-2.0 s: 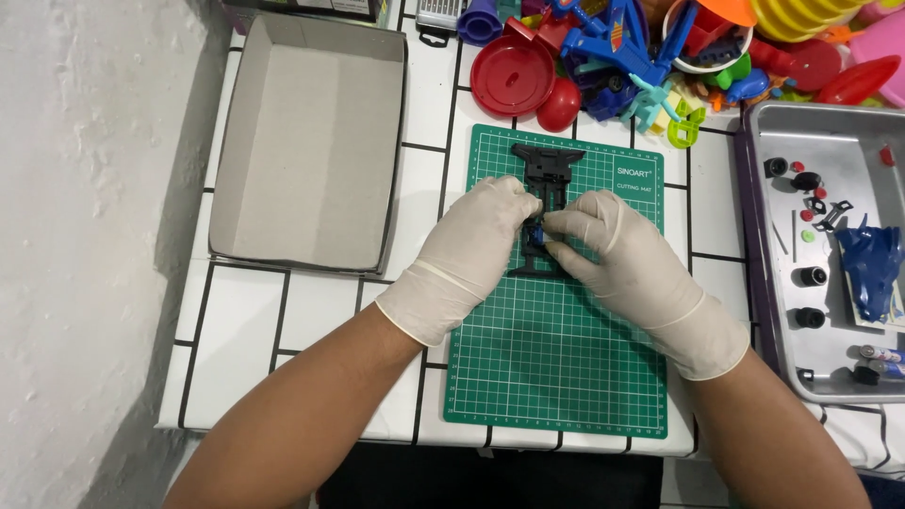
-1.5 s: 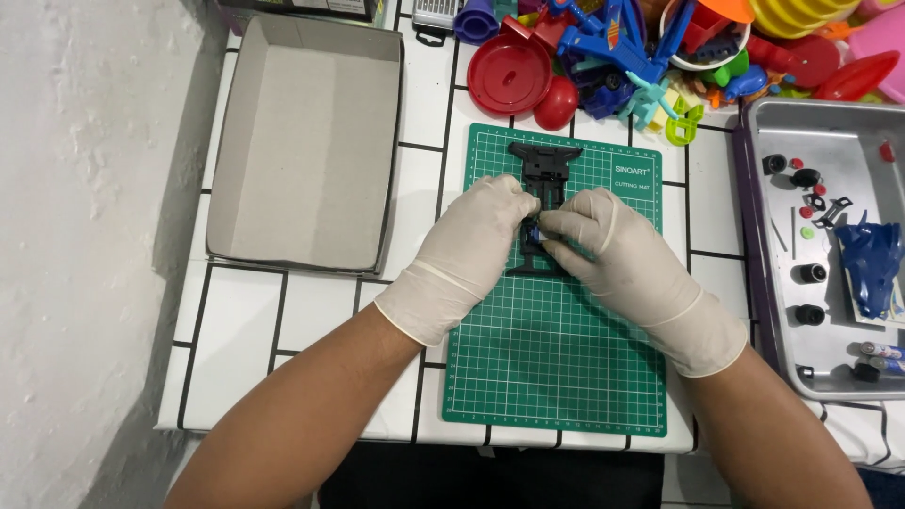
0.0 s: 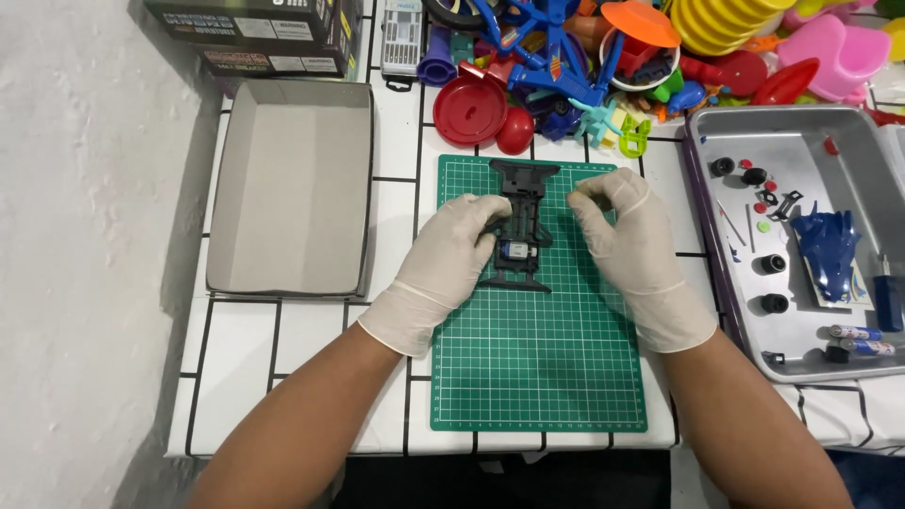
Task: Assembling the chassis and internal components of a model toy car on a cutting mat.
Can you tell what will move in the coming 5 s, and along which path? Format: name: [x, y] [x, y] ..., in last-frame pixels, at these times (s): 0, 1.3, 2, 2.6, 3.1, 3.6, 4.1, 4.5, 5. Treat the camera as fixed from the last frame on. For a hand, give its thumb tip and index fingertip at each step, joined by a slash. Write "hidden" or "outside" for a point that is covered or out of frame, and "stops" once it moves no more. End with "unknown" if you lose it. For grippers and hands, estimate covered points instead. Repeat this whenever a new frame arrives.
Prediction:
black toy car chassis with motor: [520, 225] [540, 229] [548, 240] [547, 244] [545, 246] [546, 251] [540, 260] stops
left hand: [494, 238]/[510, 211] [534, 258]/[535, 221] [550, 266]/[546, 237] [554, 270]/[541, 238] [555, 261]/[546, 234] [553, 245]/[546, 234] [539, 230]/[542, 227] [539, 235]/[542, 231] [535, 236]/[541, 231]
right hand: [574, 196]/[577, 191] [566, 212]/[582, 146] [560, 217]/[551, 169] [563, 218]/[550, 171] [558, 223]/[548, 174] [559, 225]/[548, 178] [553, 235]/[546, 188] [549, 234]/[547, 189] [590, 183]/[581, 190]

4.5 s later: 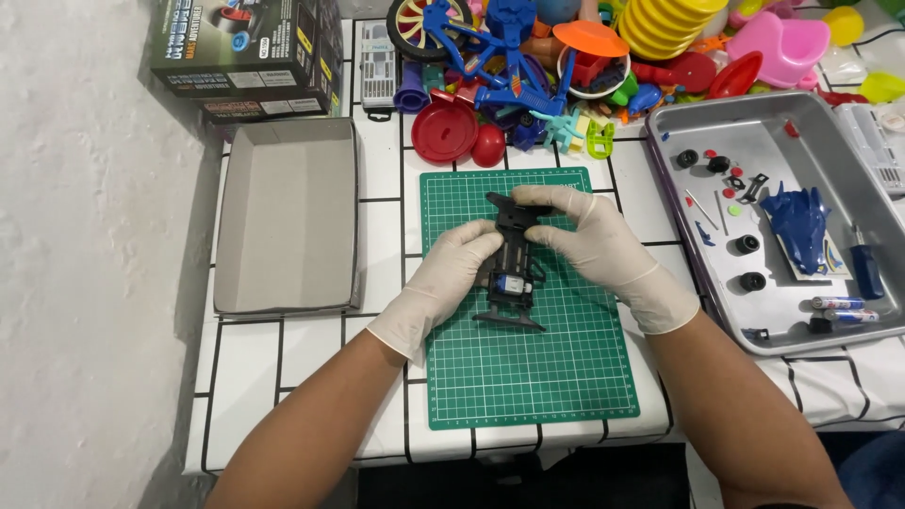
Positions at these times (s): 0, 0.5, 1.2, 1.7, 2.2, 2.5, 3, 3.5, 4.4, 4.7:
black toy wheel: [718, 165] [718, 165] [718, 165] [718, 165] [718, 165] [718, 165] [718, 165] [718, 165] [532, 191] [491, 201]
thin metal axle: [720, 212] [720, 212] [720, 212] [720, 212] [720, 212] hidden hidden hidden hidden [513, 201]
left hand: [512, 236]/[517, 233] [510, 237]/[516, 233] [509, 247]/[514, 238] [501, 245]/[512, 242] [509, 246]/[511, 238] [505, 247]/[509, 244] [490, 241]/[479, 254] [490, 239]/[487, 257] [503, 218]/[503, 189] [484, 205]/[487, 193]
right hand: [521, 234]/[515, 193] [559, 186]/[553, 193] [604, 215]/[594, 201] [817, 270]/[808, 259] [741, 225]/[737, 220] [729, 226]/[735, 215] [764, 218]/[767, 222] [759, 169]/[746, 169] [531, 206]/[536, 184] [496, 215]/[502, 198]

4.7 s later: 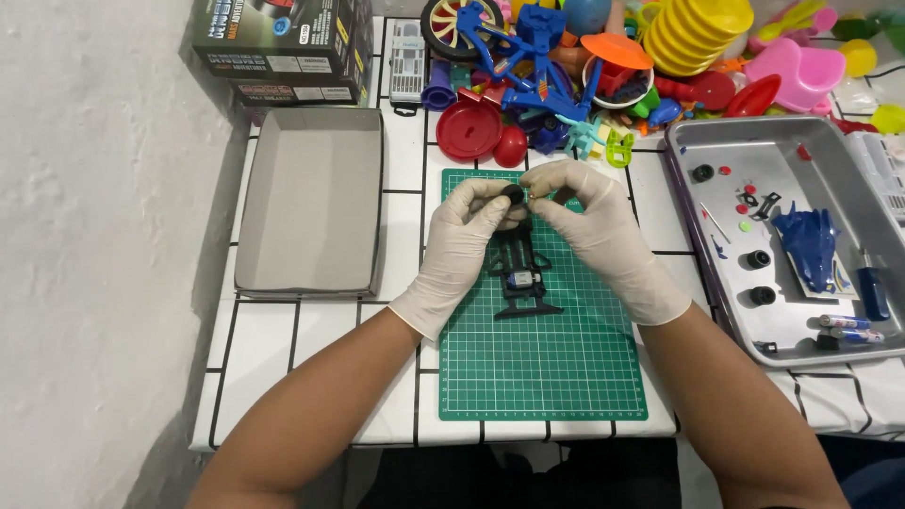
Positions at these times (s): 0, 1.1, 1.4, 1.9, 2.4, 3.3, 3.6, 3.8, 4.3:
black toy wheel: [513, 195] [510, 193] [511, 195] [522, 200] [526, 194] [530, 207] [537, 201] [568, 181] [787, 176]
thin metal axle: [534, 197] [529, 203] [531, 205] [534, 210] [541, 200] [531, 226] [535, 214] hidden hidden
left hand: [509, 196]/[512, 186] [514, 198]/[510, 186] [517, 200]/[511, 188] [530, 209]/[525, 199] [535, 203]/[526, 189] [527, 206]/[530, 189] [531, 214]/[535, 184] [532, 231]/[559, 169] [496, 244]/[545, 238]
right hand: [520, 207]/[527, 191] [541, 207]/[536, 198] [539, 208]/[534, 200] [542, 207]/[536, 206] [547, 204]/[545, 181] [530, 218]/[530, 191] [536, 211]/[538, 182] [563, 188]/[571, 158] [788, 178]/[794, 156]

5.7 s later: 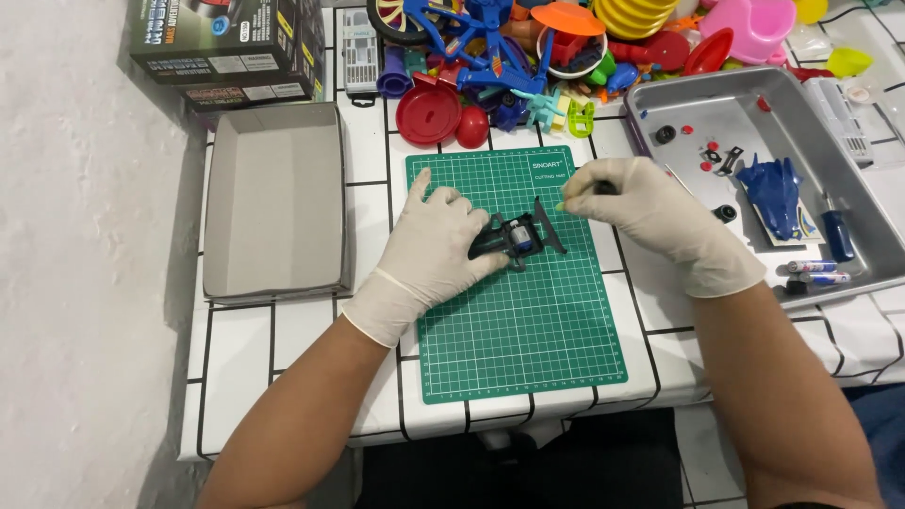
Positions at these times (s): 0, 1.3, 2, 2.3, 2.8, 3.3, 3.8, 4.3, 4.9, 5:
black toy wheel: [604, 188] [595, 270] [572, 290] [557, 289] [553, 271] [556, 261] stops
thin metal axle: hidden [569, 249] [551, 264] [546, 262] [541, 244] stops
small lime green gear: [561, 206] [524, 210] stops
left hand: [506, 261]/[481, 230] [524, 213]/[517, 215] [524, 215]/[516, 220] stops
right hand: [564, 209]/[559, 196] [580, 281]/[579, 253] [565, 298]/[567, 280] [560, 295]/[556, 279] [560, 274]/[552, 263] [564, 264]/[552, 254] stops

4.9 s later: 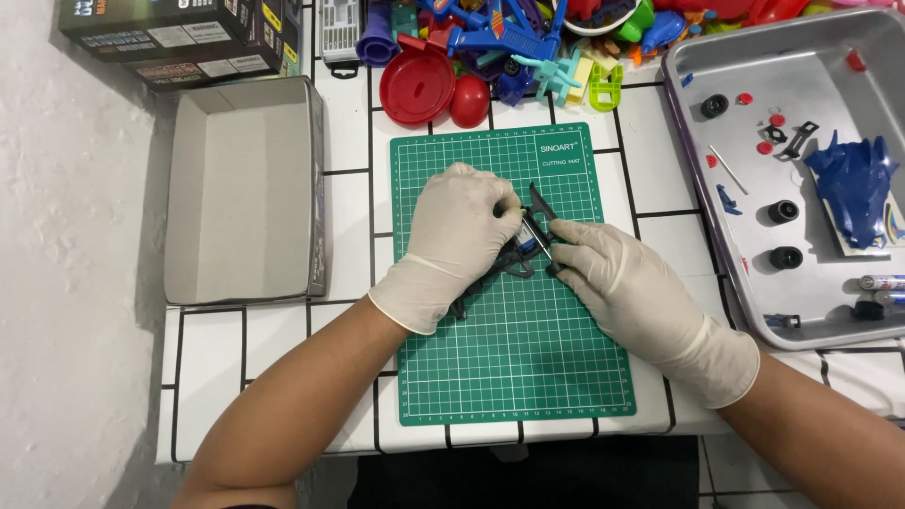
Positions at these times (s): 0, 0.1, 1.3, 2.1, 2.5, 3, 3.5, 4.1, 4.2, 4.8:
black toy car chassis with motor: [498, 253] [498, 253] [504, 236] [449, 231] [449, 225] [454, 222] [459, 219] [461, 222] stops
black toy wheel: [554, 267] [555, 268] [565, 235] [507, 201] [507, 194] [510, 193] [514, 182] [515, 187] stops
thin metal axle: [537, 240] [538, 241] [540, 215] [469, 189] [468, 182] [473, 185] [475, 179] [477, 183] stops
small lime green gear: [523, 212] [524, 212] [515, 194] [439, 182] [436, 177] [439, 177] [442, 177] [447, 182] stops
left hand: [520, 207]/[509, 221] [520, 208]/[510, 223] [509, 192]/[517, 191] [441, 189]/[438, 177] [439, 182]/[434, 172] [442, 179]/[432, 158] [446, 181]/[434, 155] [450, 182]/[440, 158] stops
right hand: [565, 271]/[550, 252] [564, 270]/[551, 253] [559, 240]/[546, 224] [498, 219]/[488, 181] [497, 205]/[492, 175] [498, 198]/[498, 171] [507, 195]/[510, 163] [506, 202]/[513, 172] stops

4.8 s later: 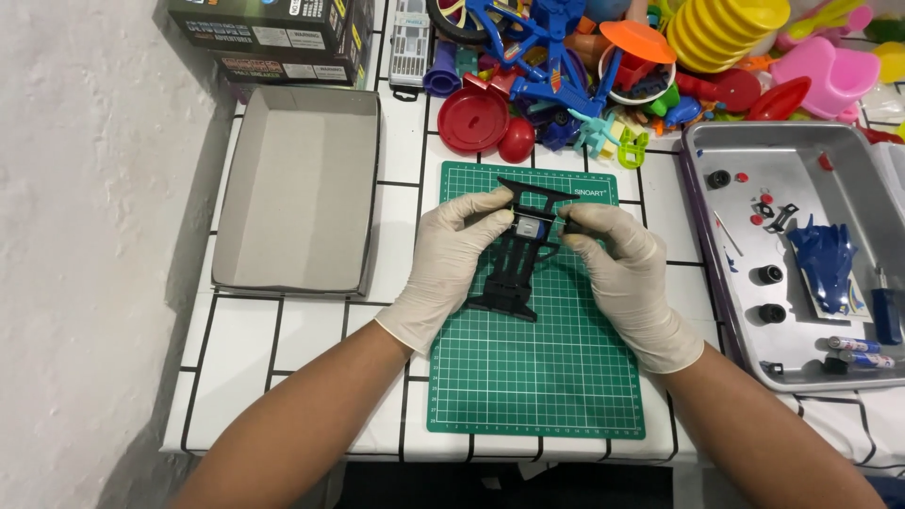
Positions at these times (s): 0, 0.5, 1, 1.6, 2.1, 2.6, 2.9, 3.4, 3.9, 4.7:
black toy car chassis with motor: [519, 250] [527, 248] [526, 249] [521, 256] [512, 267] [501, 290] [504, 274] [538, 195] [543, 189] [498, 211]
black toy wheel: [571, 228] [573, 224] [573, 226] [570, 235] [560, 256] [548, 291] [552, 275] hidden hidden hidden
thin metal axle: [537, 218] [544, 215] [544, 218] [544, 224] [541, 236] [536, 267] [546, 249] [581, 197] [566, 236] [515, 256]
small lime green gear: [513, 212] [523, 211] [521, 212] [522, 218] [523, 222] [523, 247] [536, 232] [584, 181] [578, 226] [531, 250]
left hand: [518, 213]/[509, 192] [526, 215]/[518, 190] [526, 218]/[517, 191] [531, 221]/[516, 187] [525, 232]/[518, 195] [523, 258]/[524, 220] [489, 174]/[528, 191] [576, 261]/[561, 201] [545, 216]/[560, 174] [459, 179]/[532, 191]
right hand: [563, 236]/[571, 210] [563, 234]/[575, 206] [564, 237]/[580, 212] [571, 239]/[587, 210] [551, 275]/[557, 207] [545, 304]/[526, 253] [554, 279]/[537, 249] [574, 236]/[556, 204] [540, 257]/[530, 238] [560, 247]/[549, 241]

